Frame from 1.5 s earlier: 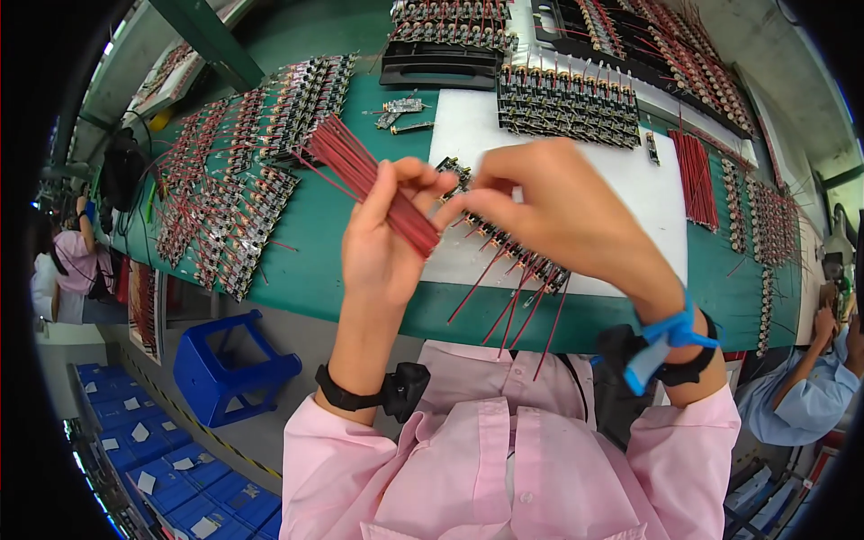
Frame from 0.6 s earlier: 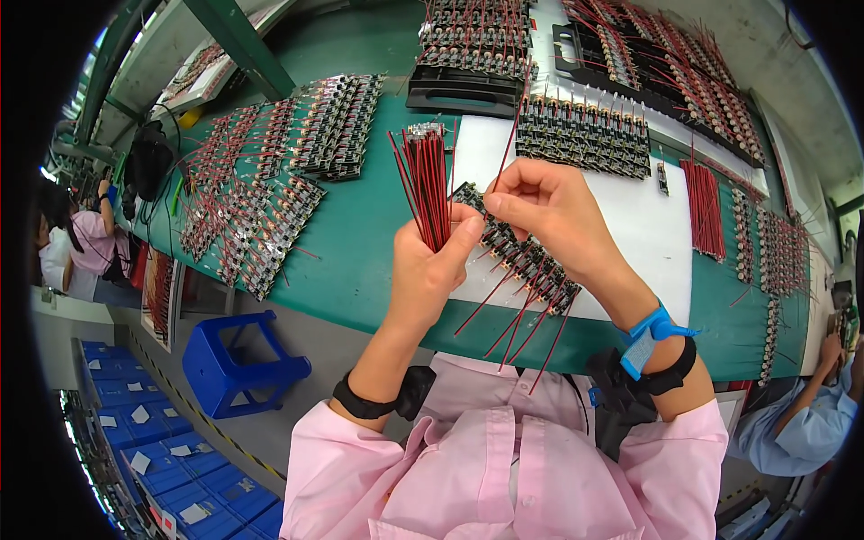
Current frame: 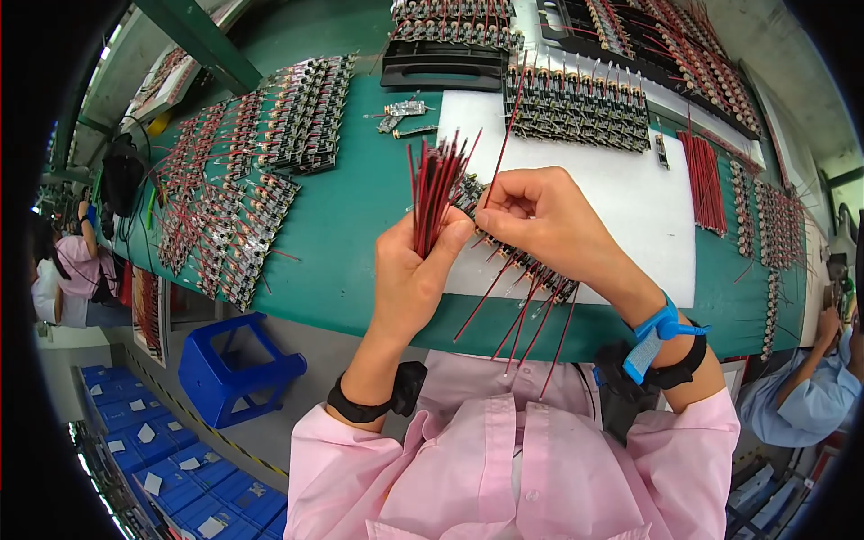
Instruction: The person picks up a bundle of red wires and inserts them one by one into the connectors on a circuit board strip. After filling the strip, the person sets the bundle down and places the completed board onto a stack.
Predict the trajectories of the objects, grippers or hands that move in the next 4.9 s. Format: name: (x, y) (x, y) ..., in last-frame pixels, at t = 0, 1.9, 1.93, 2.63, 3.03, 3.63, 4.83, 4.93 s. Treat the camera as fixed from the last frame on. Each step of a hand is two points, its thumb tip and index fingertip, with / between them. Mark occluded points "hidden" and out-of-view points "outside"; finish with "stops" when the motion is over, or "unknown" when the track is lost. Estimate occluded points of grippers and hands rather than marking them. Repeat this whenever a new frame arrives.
bundle of red wires: (432, 200) (344, 267) (343, 268) (316, 218) (378, 190) (535, 206) (754, 430) (752, 395)
single red wire: (506, 135) (561, 169) (560, 170) hidden hidden hidden hidden hidden
right hand: (485, 215)/(497, 225) (534, 214)/(541, 212) (533, 215)/(540, 212) (540, 216)/(542, 213) (461, 204)/(472, 194) (496, 143)/(471, 221) (789, 458)/(645, 446) (761, 418)/(605, 423)

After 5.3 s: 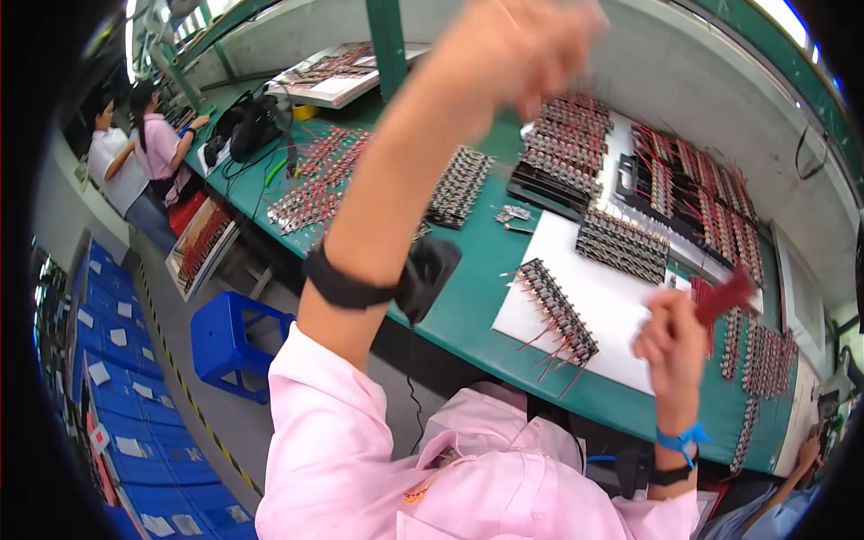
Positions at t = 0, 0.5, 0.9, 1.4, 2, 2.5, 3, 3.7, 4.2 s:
bundle of red wires: (713, 305) (522, 344) (580, 268) (577, 251) (583, 264) (580, 387) (575, 419) stops
circuit board strip: (436, 106) (436, 106) (436, 106) (458, 115) (475, 86) (439, 82) (418, 161) stops
left hand: (599, 29)/(576, 71) outside/(448, 7) (435, 109)/(433, 107) (446, 111)/(445, 109) (465, 87)/(456, 80) (425, 82)/(417, 79) (412, 167)/(405, 166) (414, 172)/(398, 173) (411, 172)/(397, 175)
right hand: (681, 287)/(645, 296) (488, 367)/(470, 397) (540, 275)/(507, 314) (535, 244)/(499, 277) (530, 263)/(490, 297) (511, 421)/(470, 419) (533, 446)/(499, 453) (541, 439)/(507, 447) (540, 438)/(506, 443)

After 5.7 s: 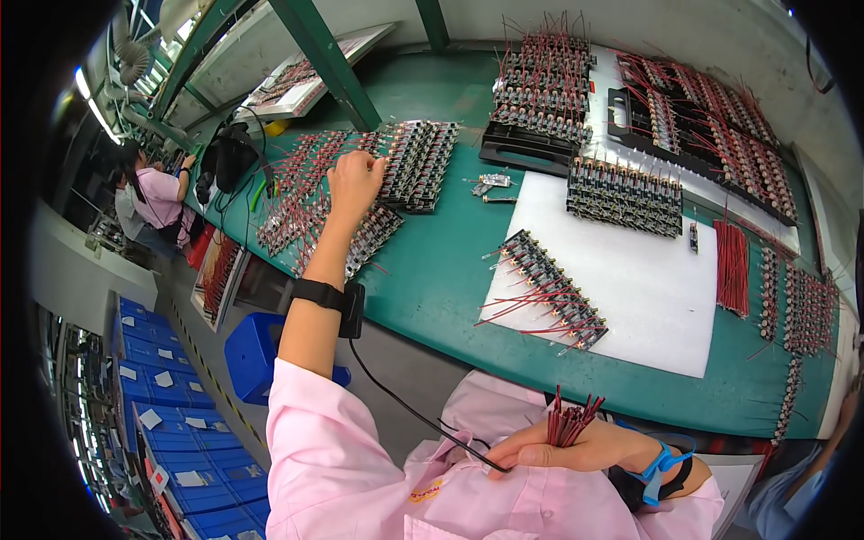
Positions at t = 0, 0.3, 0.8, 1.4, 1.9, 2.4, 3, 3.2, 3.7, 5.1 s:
bundle of red wires: hidden (568, 426) (570, 425) (575, 424) (580, 418) (579, 413) (657, 376) (623, 389) hidden (441, 197)
left hand: (382, 161)/(373, 168) (379, 156)/(370, 163) (382, 160)/(372, 166) (385, 162)/(375, 170) (386, 162)/(378, 169) (382, 156)/(375, 163) (221, 160)/(220, 153) (465, 416)/(473, 329) (492, 482)/(557, 390) (458, 184)/(499, 184)

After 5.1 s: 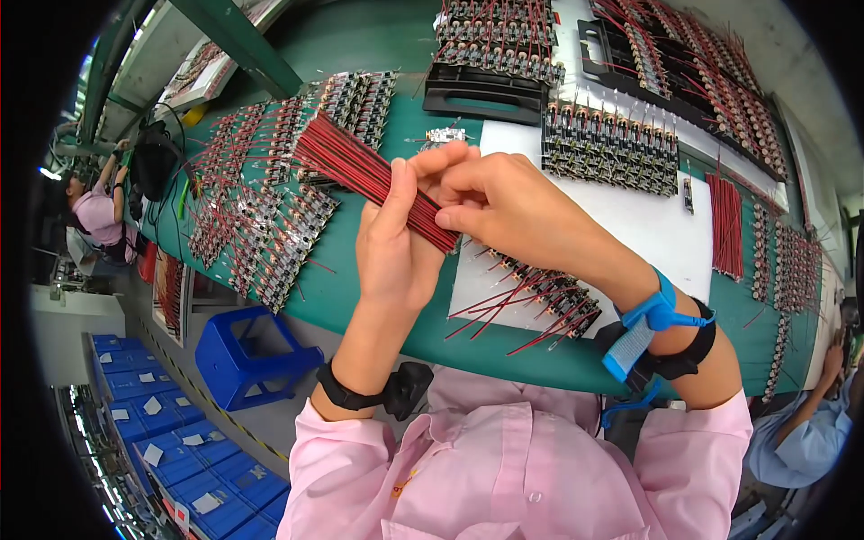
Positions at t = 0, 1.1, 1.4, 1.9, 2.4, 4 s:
bundle of red wires: (378, 182) (439, 197) (431, 198) (425, 204) (434, 207) hidden
single red wire: hidden (534, 130) (547, 138) (515, 158) (523, 143) hidden
left hand: (398, 161)/(455, 152) (482, 224)/(485, 227) (478, 224)/(483, 229) (474, 224)/(474, 225) (474, 230)/(475, 230) unknown
right hand: (453, 212)/(462, 209) (496, 209)/(491, 218) (494, 215)/(486, 211) (490, 215)/(492, 222) (491, 224)/(493, 230) unknown

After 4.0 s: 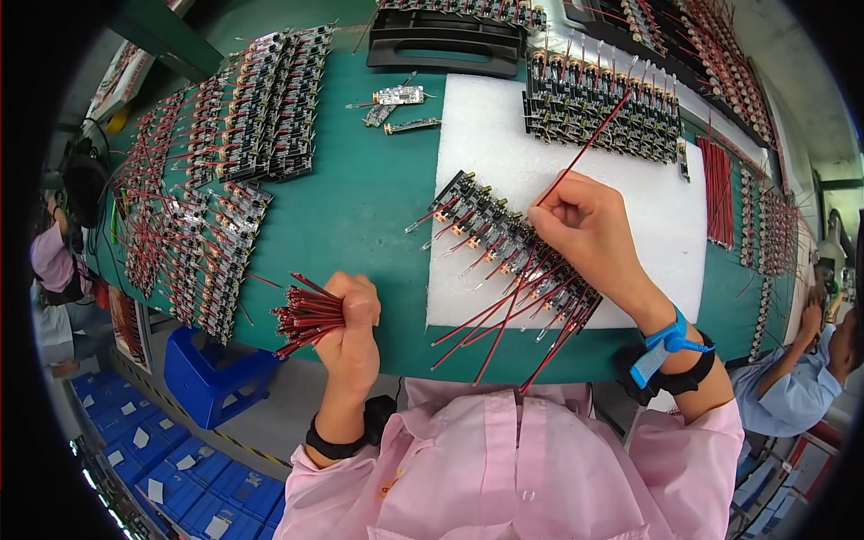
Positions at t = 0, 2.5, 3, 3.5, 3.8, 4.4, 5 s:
bundle of red wires: hidden (354, 201) (326, 202) (374, 181) (367, 192) (419, 212) (295, 292)
single red wire: hidden hidden (400, 208) (500, 80) (496, 87) (498, 131) (555, 120)

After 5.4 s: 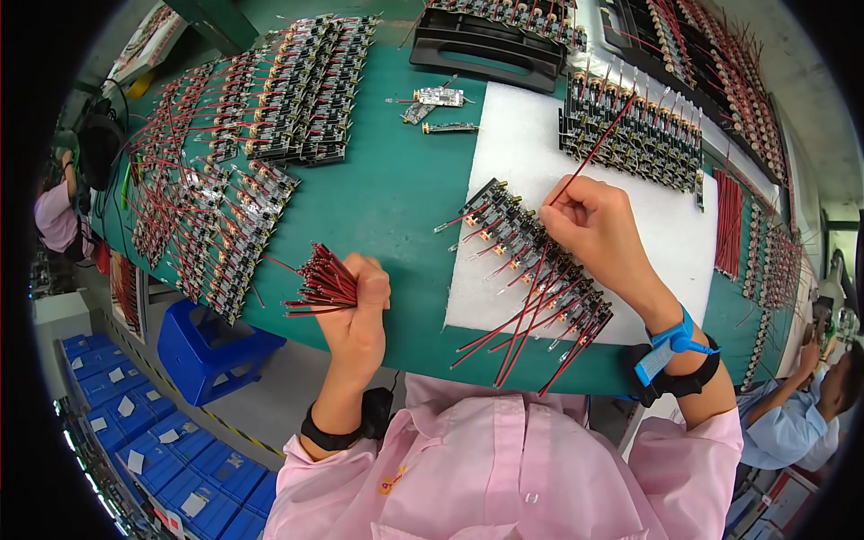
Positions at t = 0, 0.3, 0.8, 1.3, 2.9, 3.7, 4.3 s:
bundle of red wires: (326, 281) (332, 283) (337, 282) (340, 280) hidden (357, 282) (342, 286)
single red wire: (588, 146) (590, 151) (595, 169) (603, 166) (608, 172) (601, 197) (600, 183)

